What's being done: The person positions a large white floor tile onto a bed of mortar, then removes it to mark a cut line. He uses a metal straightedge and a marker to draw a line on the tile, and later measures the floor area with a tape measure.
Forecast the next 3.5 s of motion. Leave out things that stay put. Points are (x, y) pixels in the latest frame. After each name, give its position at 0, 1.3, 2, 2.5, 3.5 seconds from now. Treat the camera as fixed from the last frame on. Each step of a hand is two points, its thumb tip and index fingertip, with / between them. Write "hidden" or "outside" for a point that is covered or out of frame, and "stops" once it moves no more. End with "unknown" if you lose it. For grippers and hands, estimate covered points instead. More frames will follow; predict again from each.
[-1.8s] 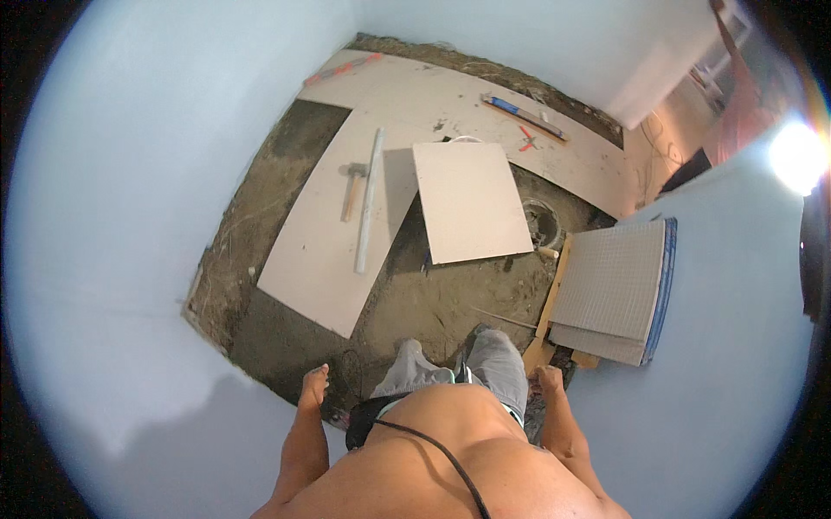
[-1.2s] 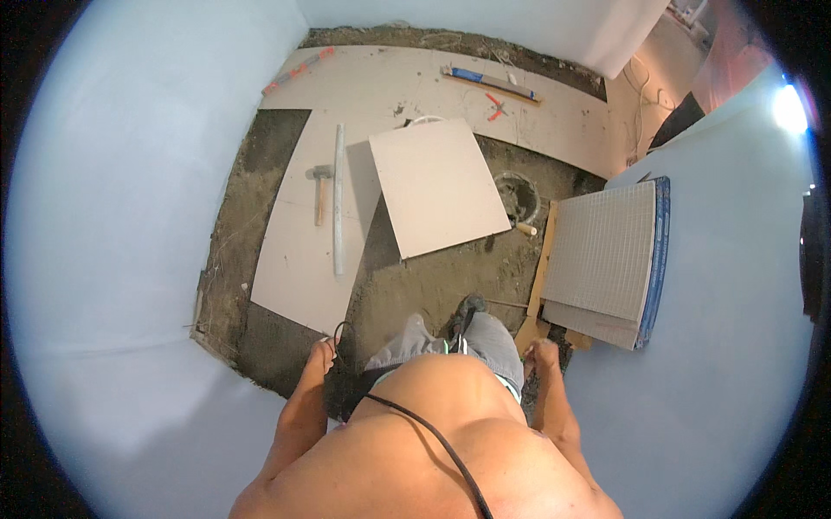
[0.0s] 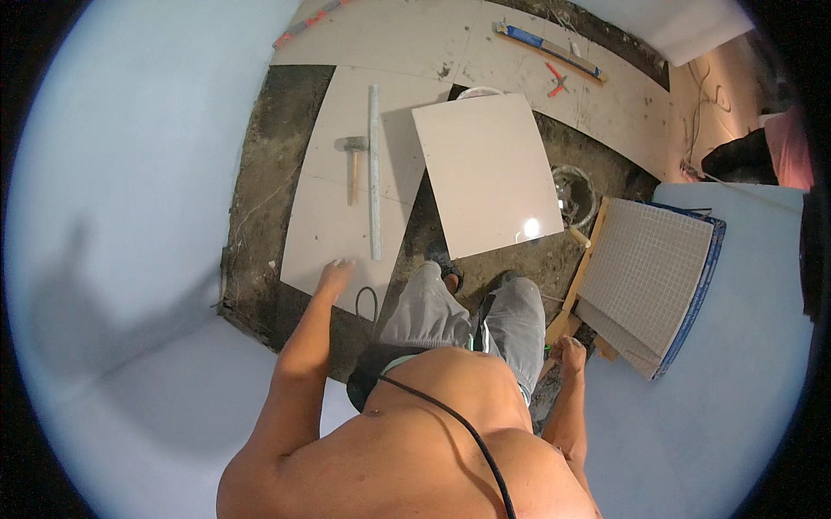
left hand: (353, 263)/(345, 261) (389, 383)/(391, 387) (299, 310)/(297, 308) (379, 246)/(374, 240) (495, 370)/(486, 365)
right hand: (564, 337)/(560, 340) (539, 306)/(548, 303) (462, 395)/(463, 397) (473, 404)/(476, 402) (541, 346)/(546, 341)

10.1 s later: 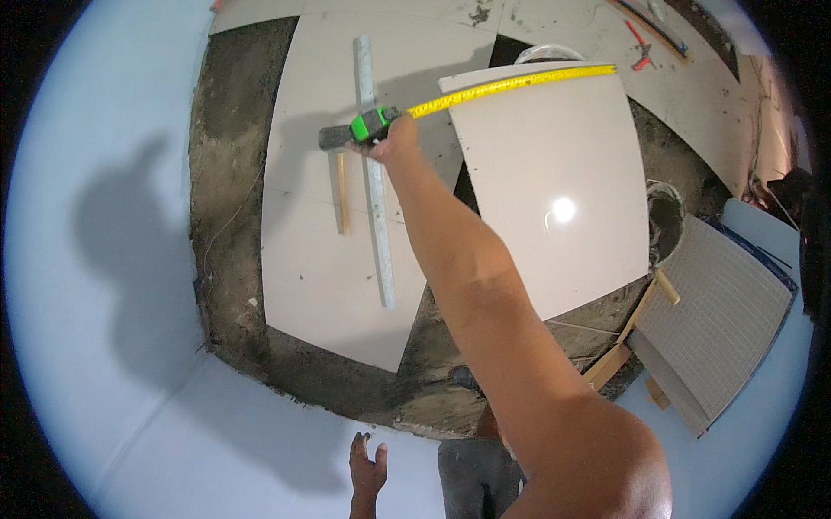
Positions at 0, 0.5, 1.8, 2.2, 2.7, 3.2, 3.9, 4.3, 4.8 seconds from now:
green and black tape measure: (373, 125) (358, 110) (353, 103) (390, 166) (446, 354) (451, 342) (438, 332) (438, 331) (463, 381)
right hand: (400, 113)/(375, 112) (384, 105)/(367, 103) (380, 99)/(364, 98) (424, 151)/(401, 150) (476, 343)/(458, 340) (476, 334)/(460, 331) (465, 325)/(447, 321) (467, 326)/(449, 322) (488, 373)/(469, 369)

